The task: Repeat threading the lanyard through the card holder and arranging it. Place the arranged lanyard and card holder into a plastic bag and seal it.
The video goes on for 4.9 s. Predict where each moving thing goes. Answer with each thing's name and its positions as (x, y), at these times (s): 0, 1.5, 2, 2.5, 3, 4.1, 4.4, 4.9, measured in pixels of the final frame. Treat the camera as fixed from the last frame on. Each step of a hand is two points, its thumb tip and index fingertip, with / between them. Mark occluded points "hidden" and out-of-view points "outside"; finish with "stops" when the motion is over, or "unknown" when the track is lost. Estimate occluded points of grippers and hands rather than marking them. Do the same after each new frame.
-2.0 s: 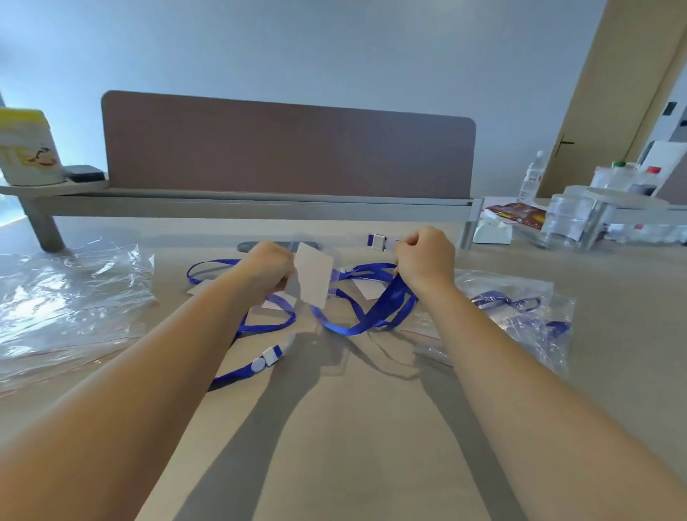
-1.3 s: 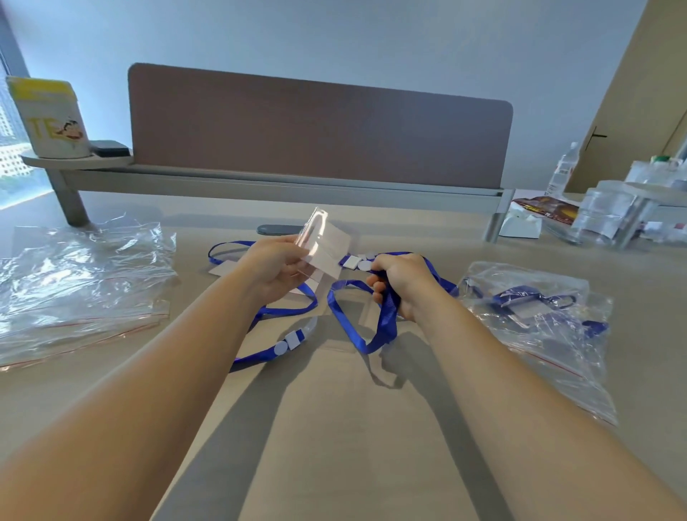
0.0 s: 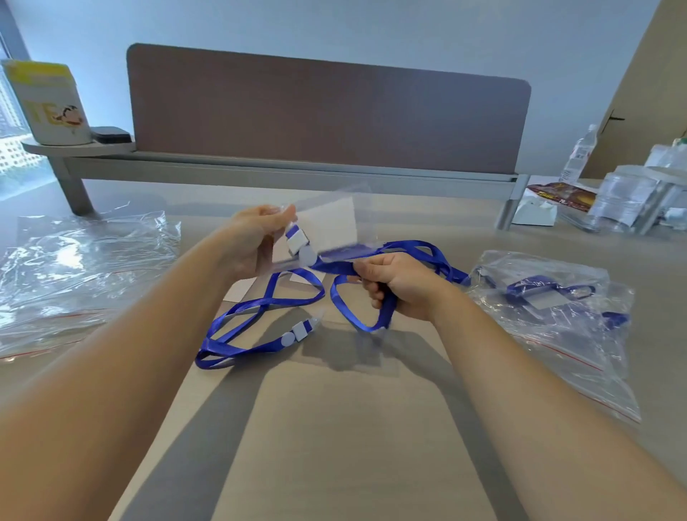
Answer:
clear card holder with white card: (327, 226) (308, 268) (295, 258) (296, 218) (269, 250) (102, 244) (120, 239) (82, 206)
blue lanyard: (360, 285) (330, 266) (298, 237) (285, 218) (280, 236) (119, 253) (135, 250) (95, 222)
clear zip bag with red seal: hidden hidden hidden hidden hidden (80, 274) (85, 271) (70, 249)
left hand: (298, 208)/(299, 220) (292, 219)/(284, 233) (272, 214)/(260, 225) (263, 207)/(261, 224) (267, 232)/(272, 244) (60, 292)/(43, 270) (69, 273)/(75, 273) (41, 224)/(49, 223)
right hand: (348, 265)/(349, 280) (337, 274)/(351, 288) (322, 230)/(317, 236) (308, 261)/(306, 245) (302, 268)/(289, 251) (137, 240)/(135, 237) (152, 235)/(152, 231) (123, 202)/(120, 196)

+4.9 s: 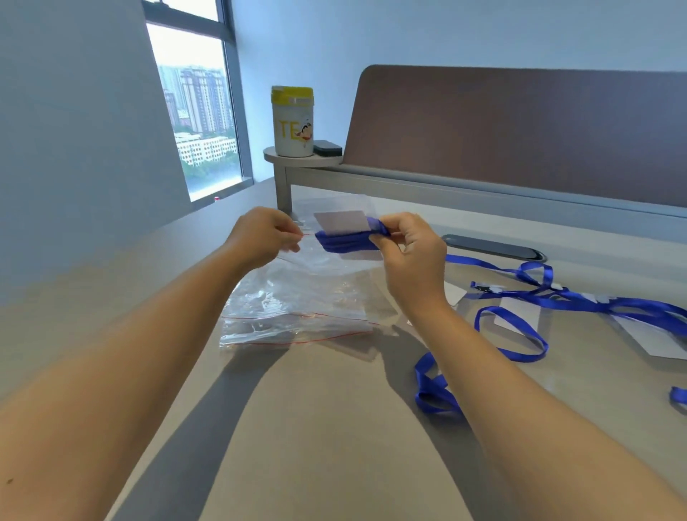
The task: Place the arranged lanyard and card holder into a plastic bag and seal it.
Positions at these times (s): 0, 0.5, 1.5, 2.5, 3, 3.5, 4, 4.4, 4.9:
clear card holder with white card: (345, 223) (367, 241) (355, 304) (344, 315) (342, 319) (346, 323) (346, 309) (364, 315) (370, 337)
blue lanyard: (351, 240) (382, 253) (346, 287) (321, 304) (321, 309) (321, 314) (318, 300) (335, 308) (329, 342)
clear zip bag with red seal: (317, 258) (336, 260) (331, 270) (316, 280) (313, 288) (317, 294) (325, 276) (346, 282) (356, 330)
left hand: (301, 233)/(302, 231) (345, 242)/(347, 221) (332, 195)/(334, 202) (308, 195)/(310, 194) (312, 207)/(315, 210) (315, 209)/(310, 217) (281, 189)/(279, 189) (296, 200)/(291, 200) (267, 237)/(282, 280)
right hand: (380, 224)/(375, 217) (400, 223)/(398, 214) (341, 208)/(351, 201) (324, 216)/(325, 219) (310, 217)/(313, 223) (318, 221)/(322, 226) (389, 249)/(388, 253) (441, 274)/(436, 277) (461, 323)/(442, 321)

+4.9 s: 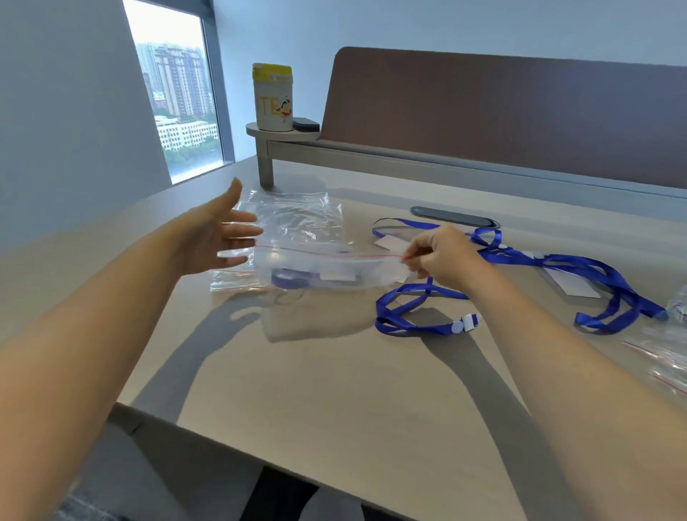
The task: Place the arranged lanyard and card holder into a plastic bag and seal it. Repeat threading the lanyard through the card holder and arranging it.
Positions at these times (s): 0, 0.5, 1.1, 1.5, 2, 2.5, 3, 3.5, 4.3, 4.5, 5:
clear card holder with white card: (337, 274) (340, 276) (380, 242) (570, 259) outside outside outside stops
blue lanyard: (304, 278) (316, 279) (366, 249) (538, 258) outside outside outside stops
clear zip bag with red seal: (325, 266) (333, 301) (371, 262) (537, 267) outside outside outside stops
clear card holder with white card: (571, 283) (571, 283) (571, 283) (571, 283) (571, 283) (582, 286) (541, 250) (497, 233) (487, 215) (490, 210) (528, 188)
blue lanyard: (610, 285) (610, 285) (610, 285) (610, 285) (610, 285) (610, 285) (603, 288) (580, 328) (578, 359) (590, 344) (577, 297)
left hand: (251, 186)/(264, 226) (293, 280)/(278, 282) (332, 245)/(329, 245) (465, 277)/(455, 268) (585, 294)/(571, 277) (587, 285)/(567, 291) (519, 233)/(527, 243) (479, 220)/(479, 219) (470, 207)/(471, 207) (473, 201)/(481, 201) (510, 216)/(506, 194)
right hand: (411, 261)/(396, 262) (362, 278)/(371, 283) (403, 247)/(392, 242) (606, 276)/(600, 272) outside outside (611, 314)/(607, 316) (594, 289)/(590, 311) (544, 262)/(543, 267) (563, 231)/(562, 236) (553, 190)/(566, 198)

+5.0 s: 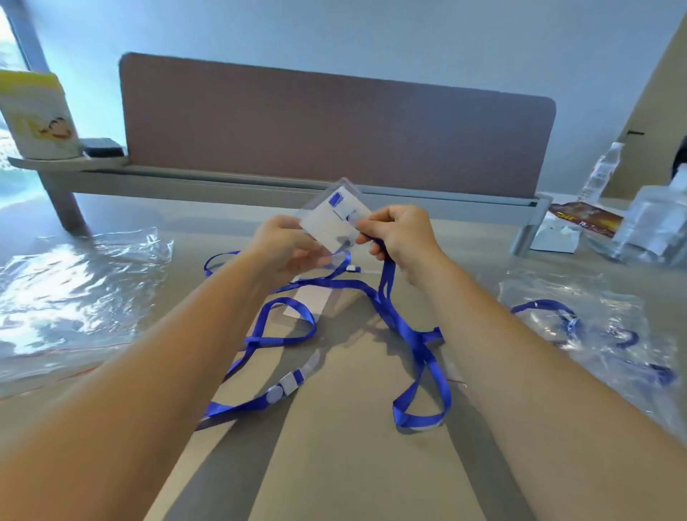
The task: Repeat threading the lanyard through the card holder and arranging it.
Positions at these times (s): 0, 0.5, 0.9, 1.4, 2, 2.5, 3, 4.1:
clear card holder with white card: (335, 217) (310, 223) (288, 215) (233, 185) (210, 358) (206, 239) (185, 210) (182, 340)
blue lanyard: (403, 322) (363, 318) (351, 323) (336, 346) (310, 320) (290, 302) (223, 268) (195, 302)
left hand: (321, 251)/(315, 226) (295, 230)/(296, 234) (274, 227)/(262, 221) (189, 204)/(186, 204) (182, 340)/(194, 322) (173, 222)/(160, 231) (133, 214)/(135, 220) (152, 307)/(132, 300)
right hand: (353, 220)/(362, 229) (294, 248)/(300, 260) (272, 234)/(281, 247) (261, 268)/(258, 277) (250, 271)/(252, 282) (213, 259)/(203, 270) (228, 283)/(218, 304) (216, 318)/(212, 304)

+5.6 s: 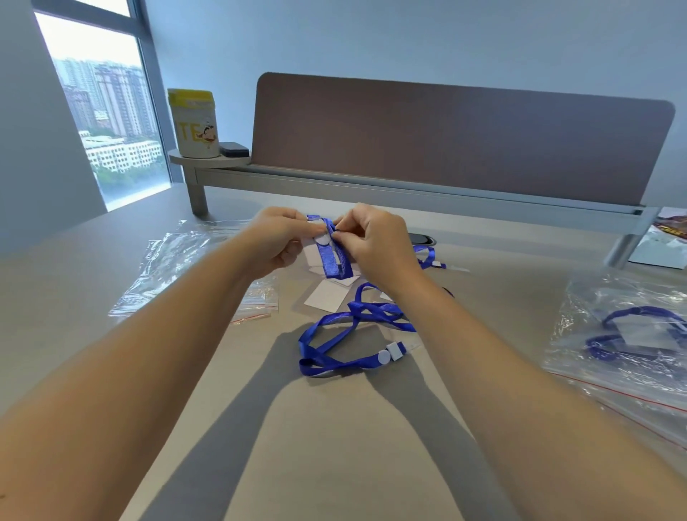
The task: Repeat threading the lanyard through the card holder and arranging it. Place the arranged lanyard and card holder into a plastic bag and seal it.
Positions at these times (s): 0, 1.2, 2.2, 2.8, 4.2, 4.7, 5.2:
clear card holder with white card: (327, 254) (237, 247) (209, 241) (228, 244) (189, 298) (189, 305) (191, 311)
blue lanyard: (333, 252) (247, 255) (222, 247) (239, 246) (188, 296) (186, 301) (187, 308)
clear zip bag with red seal: hidden (202, 271) (189, 268) (202, 265) (167, 273) (163, 279) (167, 286)
left hand: (324, 229)/(312, 236) (176, 313)/(168, 285) (169, 231)/(178, 236) (176, 215)/(188, 217) (138, 190)/(142, 187) (137, 195)/(145, 194) (138, 199)/(140, 204)
right hand: (332, 226)/(332, 228) (258, 250)/(246, 245) (231, 233)/(220, 230) (245, 233)/(232, 224) (158, 199)/(164, 204) (135, 201)/(144, 207) (143, 208)/(150, 215)

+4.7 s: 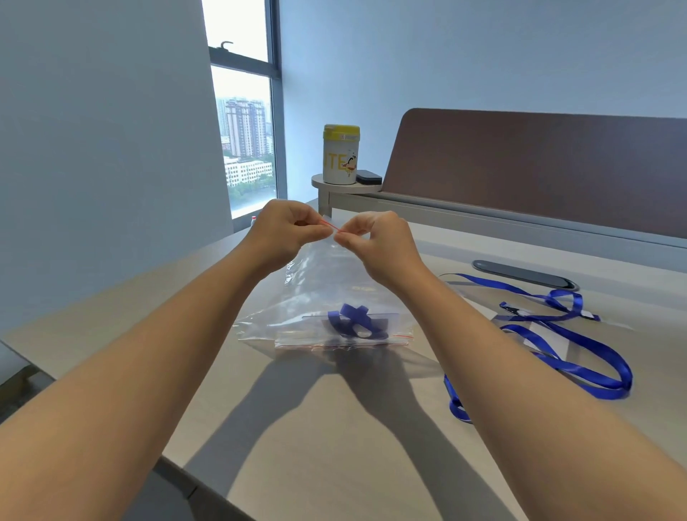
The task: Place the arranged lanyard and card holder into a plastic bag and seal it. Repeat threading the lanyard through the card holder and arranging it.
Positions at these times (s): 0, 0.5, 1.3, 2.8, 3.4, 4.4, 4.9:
clear card holder with white card: (357, 325) (356, 331) (341, 323) (567, 305) outside hidden hidden
blue lanyard: (355, 321) (353, 328) (336, 318) (522, 298) outside outside outside
clear zip bag with red seal: (335, 298) (335, 304) (324, 291) (512, 323) outside outside outside
blue lanyard: (457, 400) (457, 400) (457, 400) (457, 400) (586, 386) outside (507, 351)
left hand: (328, 222)/(332, 221) (326, 225)/(323, 228) (273, 217)/(269, 221) (453, 308)/(446, 297) (592, 384)/(571, 376) (660, 298)/(679, 299) (477, 290)/(482, 289)
right hand: (331, 228)/(332, 232) (333, 234)/(332, 240) (408, 275)/(401, 273) (591, 320)/(598, 313) outside outside (564, 335)/(575, 354)

